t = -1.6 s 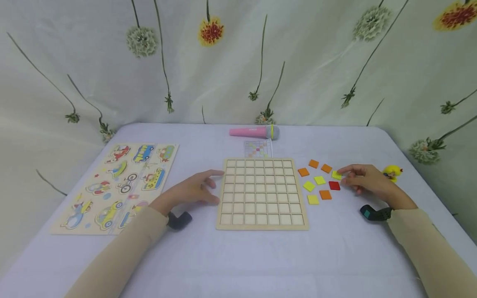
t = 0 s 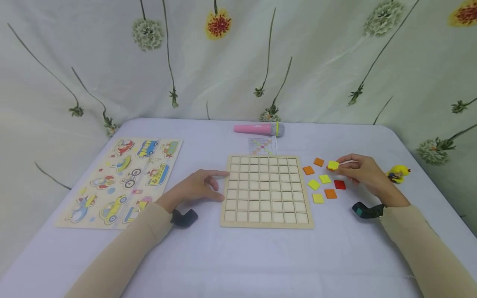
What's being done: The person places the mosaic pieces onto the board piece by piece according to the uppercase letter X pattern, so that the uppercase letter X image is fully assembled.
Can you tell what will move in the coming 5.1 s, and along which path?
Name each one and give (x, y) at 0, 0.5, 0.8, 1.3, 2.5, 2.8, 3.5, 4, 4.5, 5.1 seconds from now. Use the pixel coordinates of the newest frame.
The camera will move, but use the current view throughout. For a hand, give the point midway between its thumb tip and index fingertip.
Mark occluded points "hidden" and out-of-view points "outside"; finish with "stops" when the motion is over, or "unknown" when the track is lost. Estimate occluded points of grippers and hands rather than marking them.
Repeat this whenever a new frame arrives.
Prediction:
yellow square tile: (333, 166) (315, 162) (303, 162) (290, 163) (259, 163) (253, 165) (246, 166) stops
right hand: (326, 166) (308, 163) (297, 162) (282, 163) (252, 164) (247, 165) (240, 165) (238, 168) (241, 169) (266, 171)

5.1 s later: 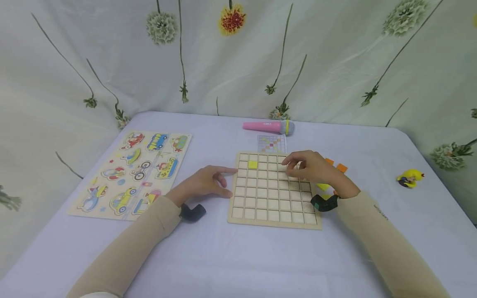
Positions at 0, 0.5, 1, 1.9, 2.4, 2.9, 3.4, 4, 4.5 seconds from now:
orange square tile: (318, 170) (318, 170) (318, 170) (319, 170) (314, 165) (306, 163) (296, 166) stops
right hand: (275, 170) (303, 162) (310, 166) (310, 171) (306, 166) (298, 165) (288, 166) (285, 167) (285, 167)

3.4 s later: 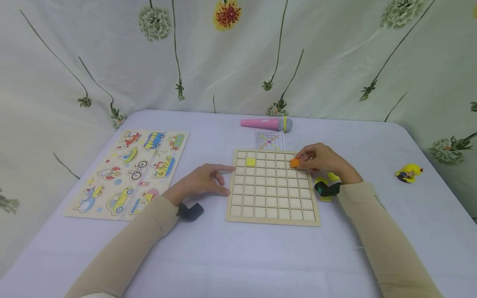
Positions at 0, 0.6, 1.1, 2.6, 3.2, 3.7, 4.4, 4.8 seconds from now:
yellow square tile: (326, 198) (326, 198) (326, 198) (326, 198) (326, 195) (325, 190) (314, 180) (301, 173)
right hand: (286, 163) (283, 165) (283, 164) (316, 192) (318, 197) (319, 192) (307, 181) (294, 175)

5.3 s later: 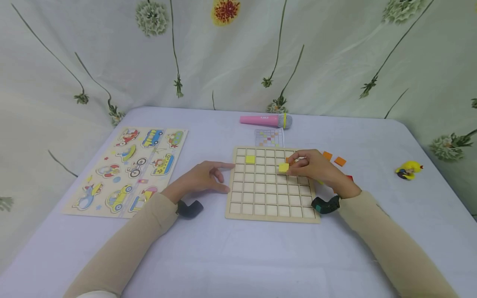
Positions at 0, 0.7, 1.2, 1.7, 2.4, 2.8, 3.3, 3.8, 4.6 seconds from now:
yellow square tile: (283, 167) (265, 166) (260, 167) stops
right hand: (277, 169) (259, 167) (255, 169) (254, 168) (273, 167) (291, 169) (316, 178) (326, 185) (329, 190)

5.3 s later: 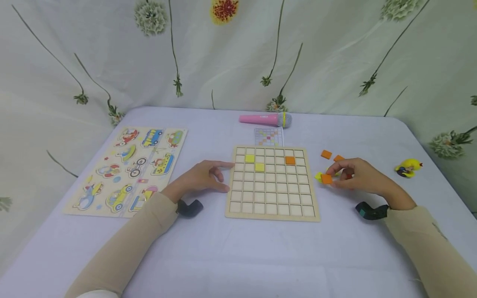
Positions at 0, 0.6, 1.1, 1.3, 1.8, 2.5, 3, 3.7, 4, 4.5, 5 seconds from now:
orange square tile: (326, 179) (306, 170) (294, 168) (290, 167) (283, 167) stops
right hand: (319, 180) (298, 172) (286, 169) (282, 168) (275, 168) (273, 169) (282, 168) (318, 166) (329, 168) (337, 172) (340, 178)

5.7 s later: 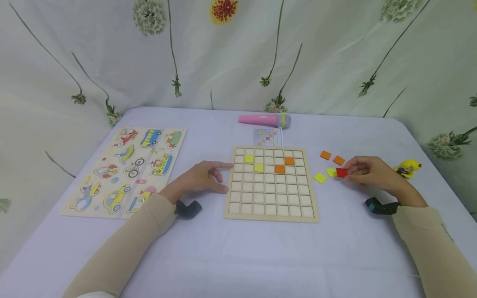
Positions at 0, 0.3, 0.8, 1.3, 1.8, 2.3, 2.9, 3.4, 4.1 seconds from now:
red square tile: (341, 172) (333, 171) (316, 174) (301, 172) (288, 173) (276, 177) (270, 177) stops
right hand: (334, 174) (325, 173) (309, 175) (294, 174) (281, 174) (269, 176) (264, 178) (264, 177) (298, 162)

